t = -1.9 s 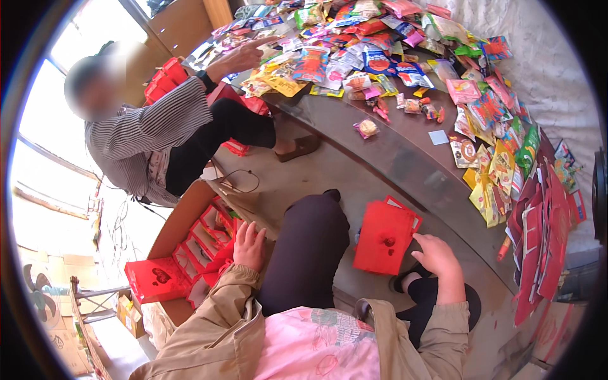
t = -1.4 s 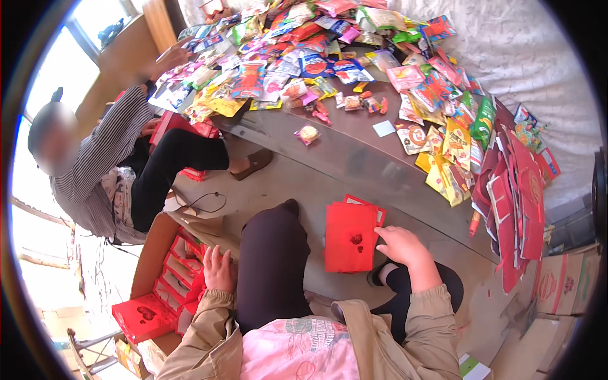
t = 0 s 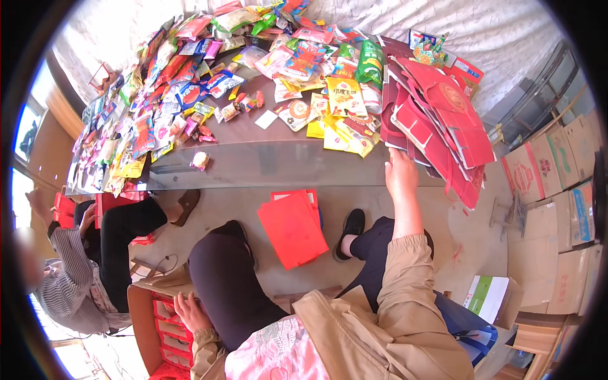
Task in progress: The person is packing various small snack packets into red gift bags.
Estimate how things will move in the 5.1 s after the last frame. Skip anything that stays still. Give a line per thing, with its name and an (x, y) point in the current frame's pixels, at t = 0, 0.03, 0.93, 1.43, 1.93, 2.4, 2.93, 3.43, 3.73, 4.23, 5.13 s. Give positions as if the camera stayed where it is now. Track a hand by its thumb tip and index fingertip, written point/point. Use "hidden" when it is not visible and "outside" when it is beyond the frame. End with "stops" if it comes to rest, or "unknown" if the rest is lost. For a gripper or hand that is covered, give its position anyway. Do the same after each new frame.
long yellow wooden stick: hidden hidden (376, 78) (321, 74) (237, 100) (233, 96) (227, 85) (218, 59) (230, 44) (219, 41) (185, 69)
long red chip pack: hidden hidden hidden hidden (170, 67) (170, 67) (170, 67) (170, 67) (170, 67) (170, 67) (152, 95)
pink snack packet: hidden hidden hidden hidden (191, 28) (191, 28) (191, 28) (191, 28) (191, 28) (180, 38) (135, 124)
green-edged clear snack packet: hidden hidden hidden hidden (229, 22) (229, 22) (229, 22) (229, 22) (229, 22) (234, 53) (238, 52)
left hand: (197, 302)/(189, 294) (197, 302)/(189, 294) (198, 302)/(189, 294) (202, 304)/(192, 294) (204, 303)/(194, 293) (206, 304)/(194, 293) (178, 209)/(171, 197) (240, 158)/(229, 140) (242, 153)/(229, 136) (243, 155)/(232, 140) (249, 150)/(237, 136)
right hand: (387, 164)/(392, 151) (386, 163)/(391, 149) (365, 144)/(366, 129) (348, 153)/(351, 133) (285, 167)/(286, 141) (263, 153)/(270, 131) (257, 140)/(261, 119) (238, 86)/(246, 70) (247, 63)/(254, 47) (237, 58)/(238, 40) (230, 89)/(230, 69)

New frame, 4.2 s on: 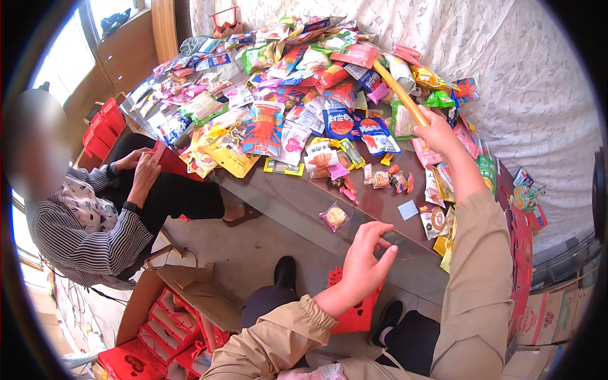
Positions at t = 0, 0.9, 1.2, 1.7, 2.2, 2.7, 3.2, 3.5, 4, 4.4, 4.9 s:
long yellow wooden stick: (403, 97) (366, 105) (370, 101) (349, 84) (328, 72) (312, 79) (383, 49) (383, 63) (311, 67) (377, 57) (409, 75)
long red chip pack: (329, 76) (297, 94) (299, 91) (299, 91) (299, 91) (290, 96) (292, 101) stops
pink snack packet: (355, 55) (262, 112) (264, 112) (264, 112) (264, 112) (252, 116) (251, 122) stops
left hand: (391, 249)/(388, 227) (394, 243)/(389, 222) (397, 243)/(391, 223) (387, 225)/(382, 210) (377, 204)/(375, 192) (375, 199)/(375, 191) (375, 199)/(375, 190) (377, 201)/(378, 193) (379, 203)/(377, 193) (379, 205)/(379, 195) (382, 209)/(383, 202)
right hand: (411, 130)/(414, 107) (401, 166)/(403, 138) (395, 146)/(393, 130) (362, 113)/(359, 110) (346, 101)/(348, 91) (334, 106)/(334, 90) (424, 95)/(418, 72) (428, 98)/(417, 81) (356, 99)/(346, 80) (433, 101)/(422, 76) (450, 107)/(439, 89)

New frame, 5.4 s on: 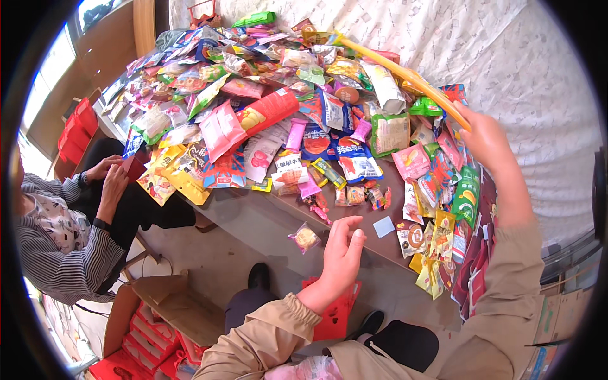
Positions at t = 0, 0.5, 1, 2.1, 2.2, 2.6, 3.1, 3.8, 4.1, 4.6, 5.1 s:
long yellow wooden stick: (410, 76) (390, 82) (353, 77) (335, 65) (345, 74) (289, 64) (261, 67) (253, 70) (337, 70) (294, 70) (475, 133)
long white chip pack: (384, 86) (369, 86) stops
purple chip can with brown lid: (346, 94) (336, 89) (336, 89) (334, 79) stops
left hand: (358, 231)/(360, 221) (359, 227)/(358, 215) (361, 226)/(360, 214) (359, 227)/(359, 215) (359, 226)/(358, 215) (348, 221)/(350, 211) (337, 215)/(344, 207) (342, 217)/(350, 209) (348, 220)/(354, 214) (345, 220)/(352, 213) (349, 222)/(356, 216)
right hand: (465, 130)/(455, 103) (430, 113)/(419, 94) (385, 104)/(376, 93) (376, 108)/(371, 86) (376, 109)/(373, 89) (315, 90)/(314, 81) (288, 88)/(283, 81) (312, 101)/(300, 80) (369, 108)/(365, 88) (359, 108)/(349, 84) (501, 201)/(507, 179)

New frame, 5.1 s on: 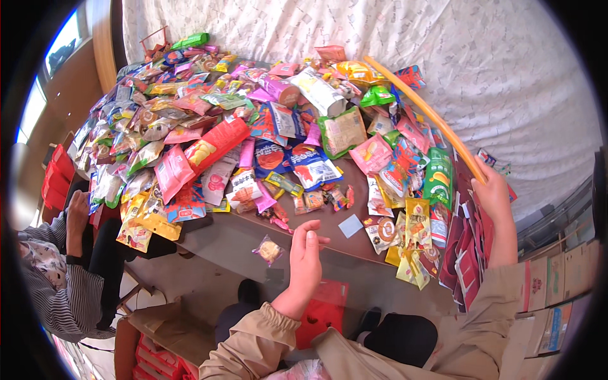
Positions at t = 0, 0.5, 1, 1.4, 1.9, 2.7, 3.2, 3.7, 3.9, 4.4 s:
long yellow wooden stick: (432, 114) (439, 128) (421, 103) (402, 98) (401, 128) (449, 132) (422, 108) (423, 151) (448, 166) (456, 160)
yellow chip bag: (361, 73) (351, 74) (329, 86) (323, 85) (302, 99) (311, 147) (311, 147) (304, 150) (296, 167) (296, 167)
long white chip pack: (317, 91) (323, 93) (301, 101) (296, 101) (276, 117) (258, 162) stops
long bright green chip pack: (377, 97) (380, 99) (376, 97) (376, 97) (376, 97) (376, 97) (376, 97) (367, 101) stops
purple chip can with brown lid: (279, 89) (279, 89) (272, 91) (268, 90) (245, 85) stops
green and cream snack bag: hidden hidden hidden hidden hidden (373, 159) (373, 159) (366, 159) (366, 179) (366, 179)
left hand: (309, 232)/(317, 223) (324, 237)/(330, 229) (322, 234)/(328, 227) (322, 228)/(328, 221) (310, 226)/(294, 211) (321, 228)/(277, 204) (332, 227)/(295, 193) (331, 234)/(297, 196) (334, 239)/(301, 198) (346, 254)/(333, 205)
right hand: (473, 180)/(475, 155) (476, 176)/(471, 149) (449, 119)/(443, 108) (371, 93)/(369, 87) (376, 123)/(370, 112) (472, 154)/(456, 130) (399, 98)/(399, 98) (426, 156)/(416, 144) (464, 182)/(455, 159) (463, 166)/(461, 160)

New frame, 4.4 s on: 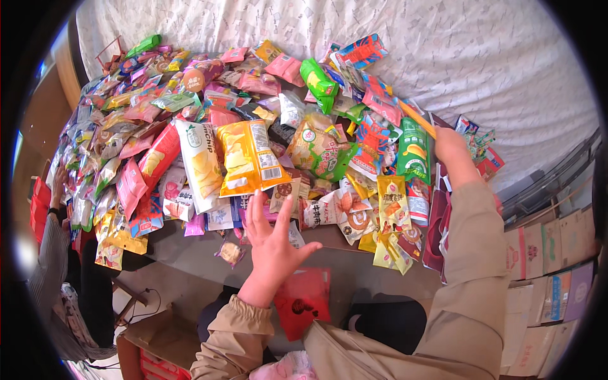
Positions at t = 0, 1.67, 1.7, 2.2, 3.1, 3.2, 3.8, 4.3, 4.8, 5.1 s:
long yellow wooden stick: (432, 130) (366, 114) (367, 116) (390, 92) (311, 72) (304, 70) (277, 77) (282, 84) (301, 95) (311, 94)
long bright green chip pack: (319, 84) (284, 86) (279, 85) (235, 102) (235, 102) (235, 102) (215, 112) (235, 112) stops
purple chip can with brown lid: (195, 80) (195, 80) (195, 80) (195, 80) (195, 80) (195, 80) (161, 93) stops
green and cream snack bag: (321, 149) (321, 149) (321, 149) (321, 149) (321, 149) (321, 149) (321, 149) (321, 149) (342, 181) (336, 176)
left hand: (313, 246)/(289, 196) (313, 237)/(272, 195) (313, 237)/(272, 196) (313, 245)/(278, 204) (293, 225)/(245, 193) stops
right hand: (440, 136)/(438, 129) (380, 131)/(372, 109) (380, 133)/(371, 111) (407, 132)/(403, 95) (330, 83)/(325, 77) (322, 82)/(317, 77) (333, 104)/(322, 83) (320, 106)/(310, 88) (355, 133)/(353, 117) (356, 139)/(353, 119)

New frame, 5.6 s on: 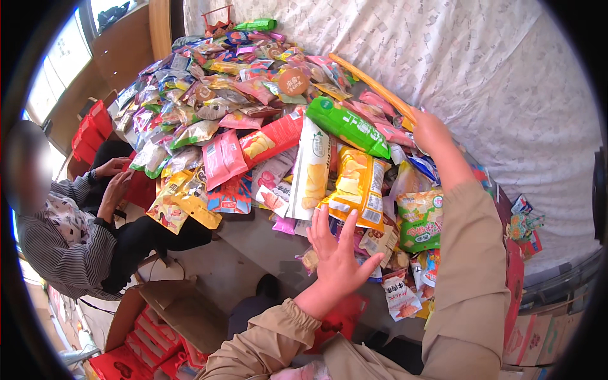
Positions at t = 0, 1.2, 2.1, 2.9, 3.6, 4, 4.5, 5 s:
long yellow wooden stick: (391, 99) (387, 129) (397, 205) (472, 188) (489, 256) (510, 256) (503, 263) (487, 253)
purple chip can with brown lid: (294, 82) (257, 124) (281, 169) (292, 163) stops
dark green chip pack: hidden hidden hidden (488, 216) (478, 223) (460, 230) stops
left hand: (378, 254)/(351, 212) (347, 235)/(297, 205) (301, 218)/(256, 206) (327, 224)/(288, 196) (324, 225)/(291, 200) (327, 231)/(293, 206) (328, 240)/(295, 213) (326, 244)/(293, 218)
right hand: (416, 127)/(413, 110) (468, 186)/(464, 161) (513, 266)/(509, 248) (487, 245)/(494, 221) (483, 318)/(498, 298) (489, 317)/(502, 302) (486, 308)/(500, 293) (476, 289)/(484, 274)

